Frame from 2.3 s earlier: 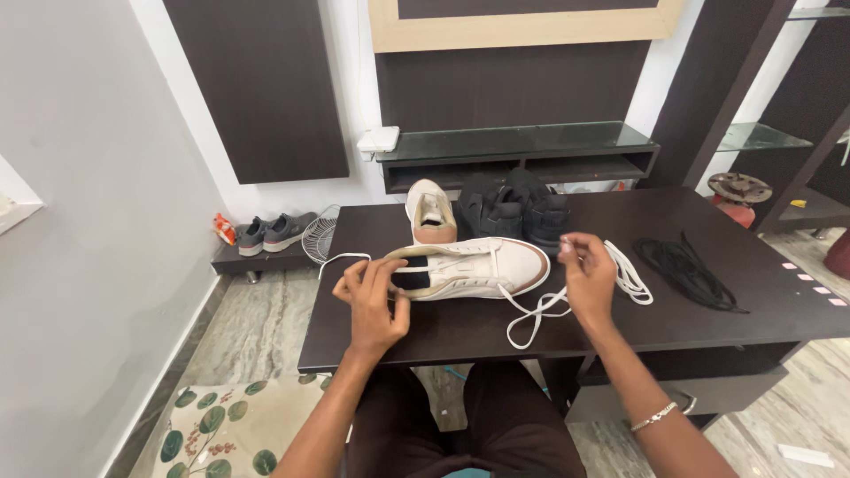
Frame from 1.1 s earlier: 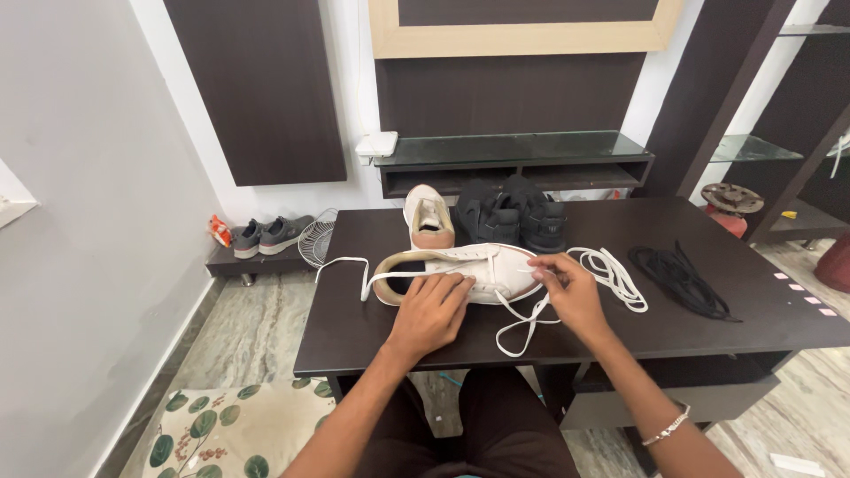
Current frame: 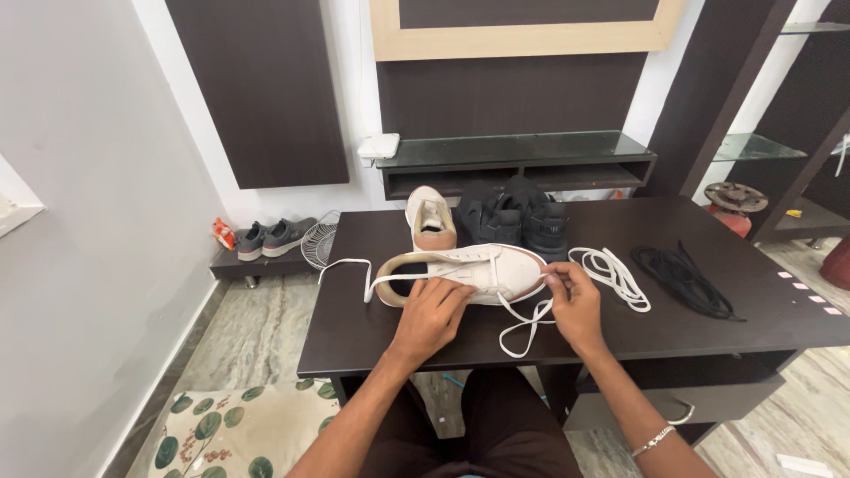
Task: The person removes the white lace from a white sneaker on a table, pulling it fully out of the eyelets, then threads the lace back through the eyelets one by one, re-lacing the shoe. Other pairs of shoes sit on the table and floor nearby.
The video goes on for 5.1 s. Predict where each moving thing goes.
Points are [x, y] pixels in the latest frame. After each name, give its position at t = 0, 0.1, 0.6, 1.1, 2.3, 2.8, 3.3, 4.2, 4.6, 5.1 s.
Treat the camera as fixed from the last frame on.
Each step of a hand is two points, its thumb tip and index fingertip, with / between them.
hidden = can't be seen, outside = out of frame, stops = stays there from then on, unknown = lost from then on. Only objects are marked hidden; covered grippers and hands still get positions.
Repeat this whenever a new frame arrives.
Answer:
white shoelace: [514, 308] [514, 307] [511, 308] [512, 310] [503, 308] [503, 302] [504, 295] [503, 279] [503, 282] [497, 291]
right hand: [547, 274]/[544, 268] [544, 276]/[541, 270] [525, 293]/[522, 287] [556, 278]/[556, 272] [510, 279]/[516, 275] [498, 278]/[507, 277] [511, 247]/[516, 254] [528, 229]/[531, 230] [508, 273]/[524, 283] [502, 279]/[511, 278]

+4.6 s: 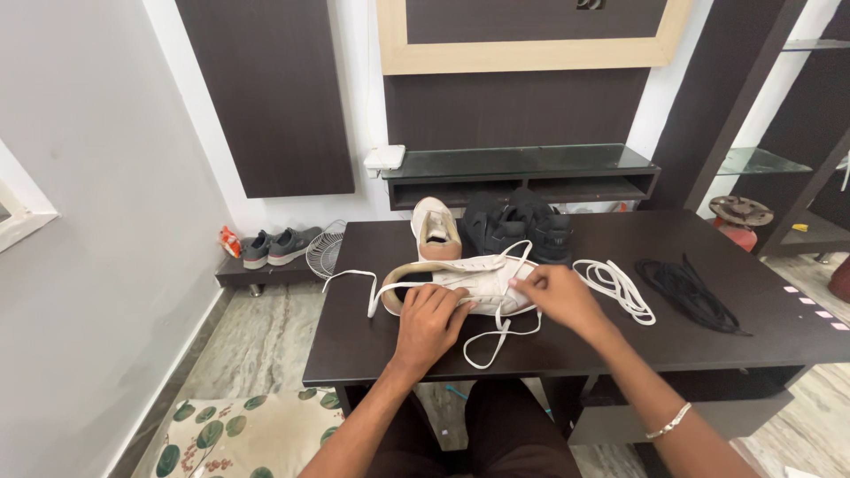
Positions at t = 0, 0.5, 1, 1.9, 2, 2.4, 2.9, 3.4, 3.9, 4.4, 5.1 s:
right hand: [511, 283]/[527, 293] [505, 289]/[514, 288] [548, 231]/[554, 237] [532, 286]/[513, 283] [530, 292]/[515, 290] [563, 249]/[560, 246] [527, 293]/[505, 288] [562, 268]/[552, 258] [543, 282]/[517, 276] [531, 305]/[514, 292] [567, 264]/[559, 251]

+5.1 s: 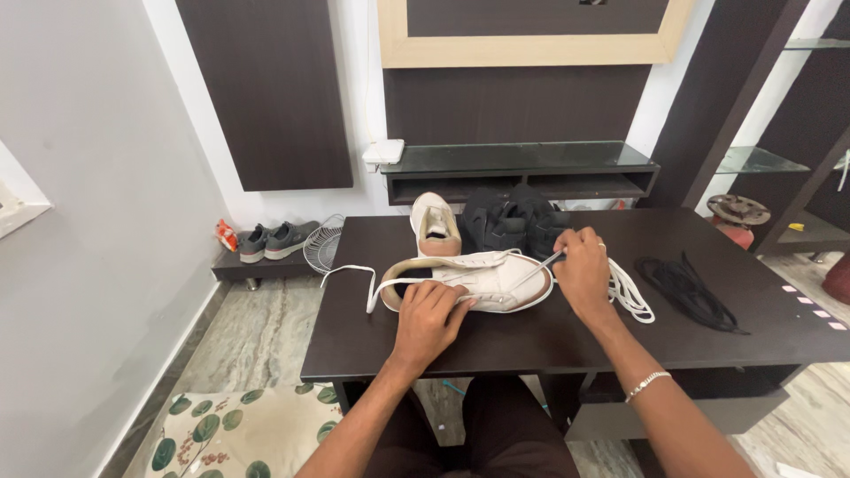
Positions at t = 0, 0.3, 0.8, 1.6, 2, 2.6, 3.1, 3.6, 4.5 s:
white shoelace: [518, 283] [517, 282] [505, 285] [518, 286] [544, 288] [541, 290] [541, 293] [513, 312] [517, 307]
right hand: [568, 261]/[560, 248] [562, 248]/[553, 243] [522, 290]/[505, 288] [543, 300]/[524, 295] [518, 333]/[510, 329] [514, 311]/[518, 304] [500, 310]/[509, 305] [509, 288]/[515, 283] [507, 311]/[510, 300]

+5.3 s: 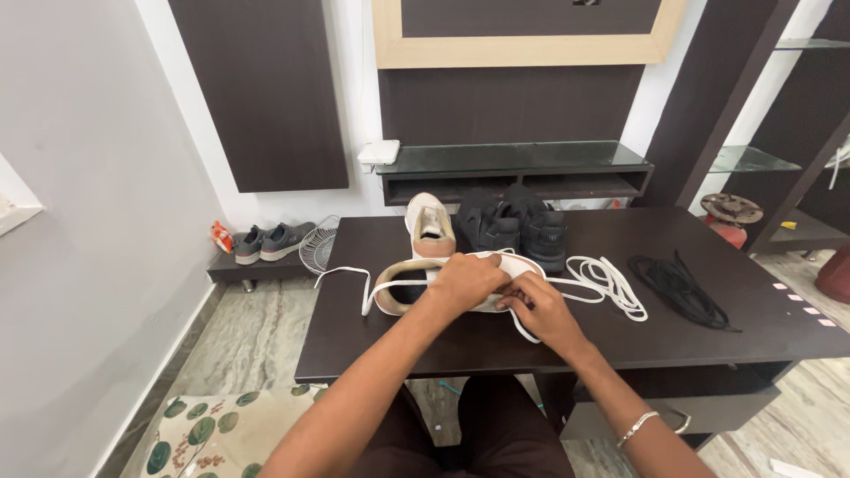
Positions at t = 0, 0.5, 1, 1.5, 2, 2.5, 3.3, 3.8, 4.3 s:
white shoelace: [513, 308] [496, 302] [477, 274] [475, 287] [474, 284] [464, 275] [464, 279] [406, 278] [357, 290]
left hand: [494, 283]/[495, 284] [481, 279]/[494, 267] [437, 247]/[425, 222] [379, 234]/[376, 233] [377, 235]/[375, 237] [361, 226]/[361, 226] [350, 231]/[341, 232] [213, 228]/[204, 232] [99, 284]/[93, 286]
right hand: [504, 301]/[506, 292] [528, 281]/[529, 261] [523, 286]/[523, 266] [555, 295]/[549, 272] [556, 287]/[552, 283] [546, 256]/[536, 258] [538, 274]/[527, 270] stops

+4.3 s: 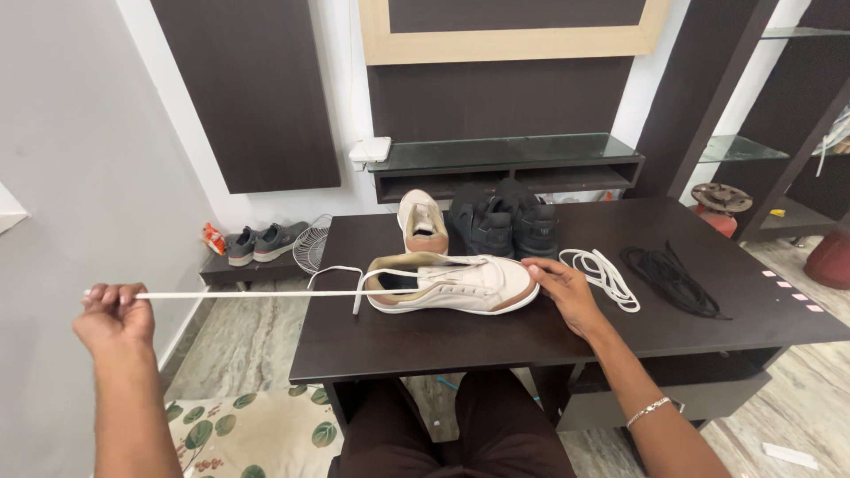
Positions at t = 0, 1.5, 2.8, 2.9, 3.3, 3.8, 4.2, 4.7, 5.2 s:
white shoelace: [352, 291] [366, 303] [332, 283] [332, 284] [371, 329] stops
left hand: [90, 293]/[84, 294] [275, 268]/[279, 272] [112, 299]/[102, 294] [129, 298]/[120, 293] [241, 293]/[249, 292] [357, 259]/[360, 259] [402, 309]/[379, 264] [389, 266]/[381, 247] [391, 268]/[376, 245]

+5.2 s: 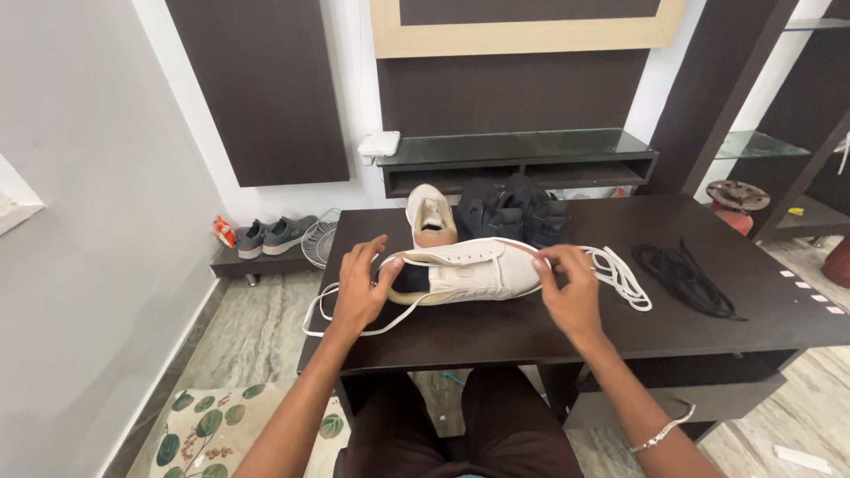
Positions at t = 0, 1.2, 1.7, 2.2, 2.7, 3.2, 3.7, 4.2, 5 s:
white shoelace: [381, 328] [382, 322] [383, 321] [364, 306] [366, 308] [369, 309] [367, 306] [363, 306] [333, 304]
left hand: [400, 261]/[384, 237] [401, 261]/[396, 250] [403, 262]/[387, 241] [460, 288]/[461, 278] [468, 289]/[468, 288] [473, 284]/[475, 280] [462, 280]/[456, 282] [459, 280]/[454, 290] [419, 310]/[403, 298]
right hand: [536, 262]/[539, 254] [494, 292]/[506, 297] [496, 293]/[499, 285] [499, 294]/[507, 286] [503, 290]/[504, 281] [514, 292]/[505, 282] [507, 290]/[508, 285] [505, 290]/[506, 286] [518, 282]/[517, 278]

